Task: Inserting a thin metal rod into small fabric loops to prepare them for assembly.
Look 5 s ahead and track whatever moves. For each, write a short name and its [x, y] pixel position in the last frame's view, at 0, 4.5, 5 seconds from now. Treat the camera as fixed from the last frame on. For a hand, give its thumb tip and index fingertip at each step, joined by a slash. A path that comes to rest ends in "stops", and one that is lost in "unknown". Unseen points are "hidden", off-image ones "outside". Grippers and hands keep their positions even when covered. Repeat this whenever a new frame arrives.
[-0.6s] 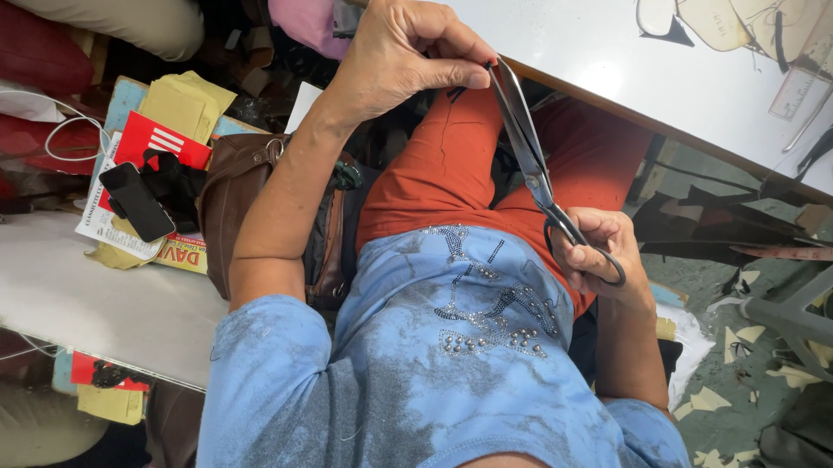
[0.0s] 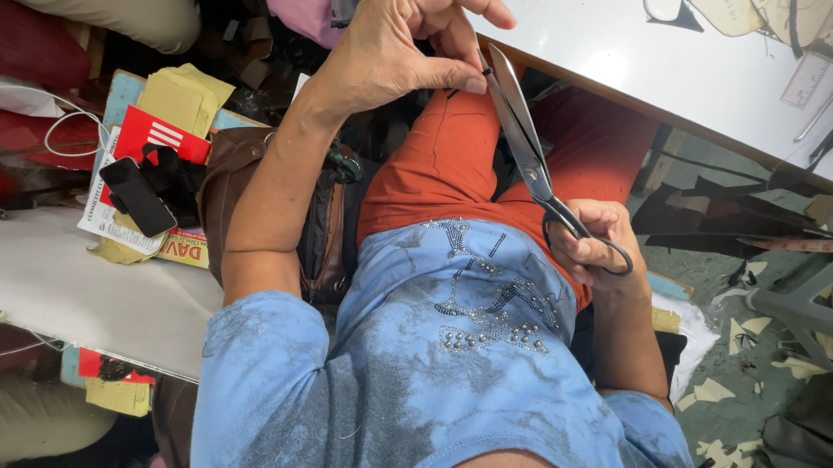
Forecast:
large metal scissors: [540, 186] [751, 51] [751, 51]
small black fabric loop: [485, 72] [580, 8] [580, 7]
right hand: [569, 246]/[576, 250] [585, 5]/[584, 8] [589, 6]/[591, 17]

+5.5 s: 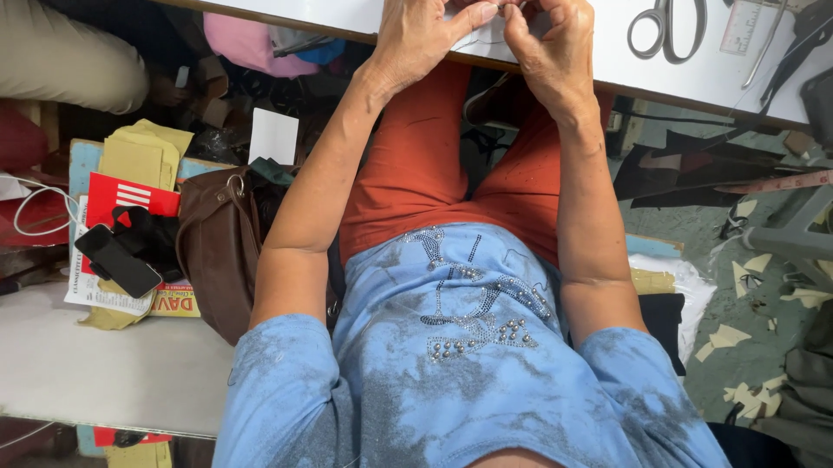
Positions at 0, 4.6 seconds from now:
right hand: [512, 7]/[508, 11] outside/[526, 6]

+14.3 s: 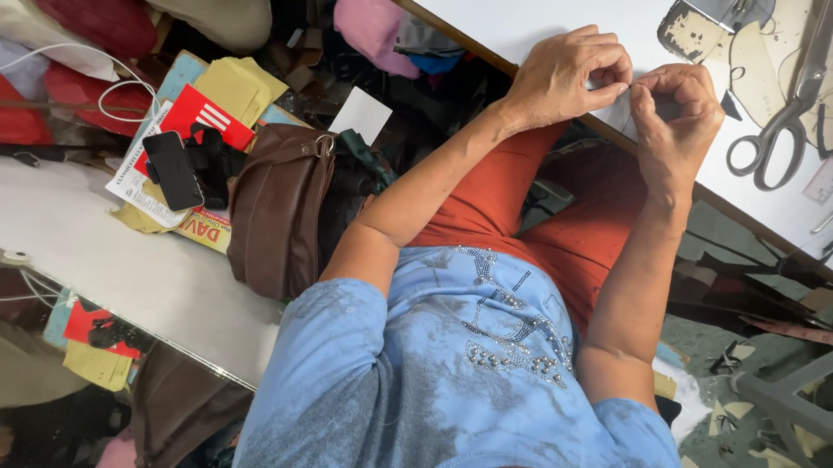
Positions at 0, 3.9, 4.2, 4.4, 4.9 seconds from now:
thin metal rod: [824, 222] hidden [830, 174] [706, 146] [664, 151]
small black fabric loop: [630, 85] hidden hidden [640, 65] [635, 89]
left hand: [622, 82]/[616, 88] [628, 69]/[599, 76] [633, 57]/[631, 39] [631, 65]/[635, 65] [628, 91]/[630, 90]

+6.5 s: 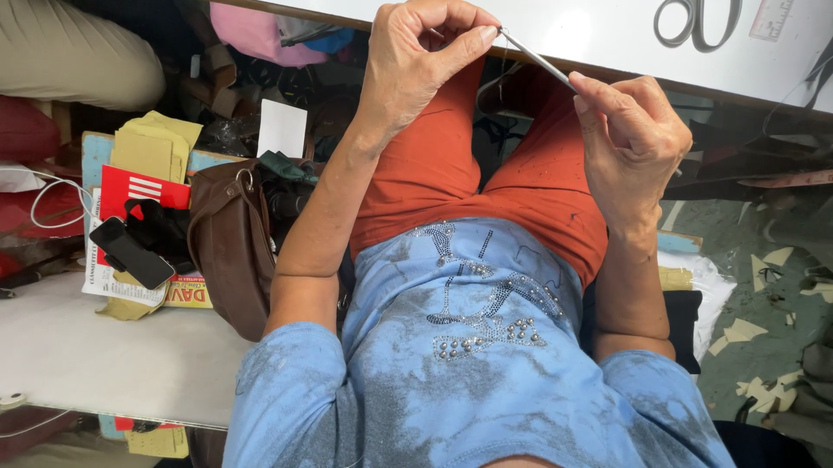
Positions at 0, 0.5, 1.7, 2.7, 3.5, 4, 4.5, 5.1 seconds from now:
thin metal rod: [548, 68] [545, 72] [534, 95] [531, 96] hidden hidden hidden [779, 37]
small black fabric loop: [500, 30] [494, 39] [495, 58] [493, 59] [496, 60] [467, 11] outside outside
left hand: [493, 30]/[498, 32] [488, 37]/[492, 42] [488, 64]/[492, 63] [486, 62]/[489, 62] [491, 65]/[491, 64] [459, 11]/[465, 13] outside outside
right hand: [581, 87]/[578, 76] [583, 84]/[574, 76] [554, 120]/[551, 108] [551, 117]/[550, 107] [697, 52]/[695, 78] unknown

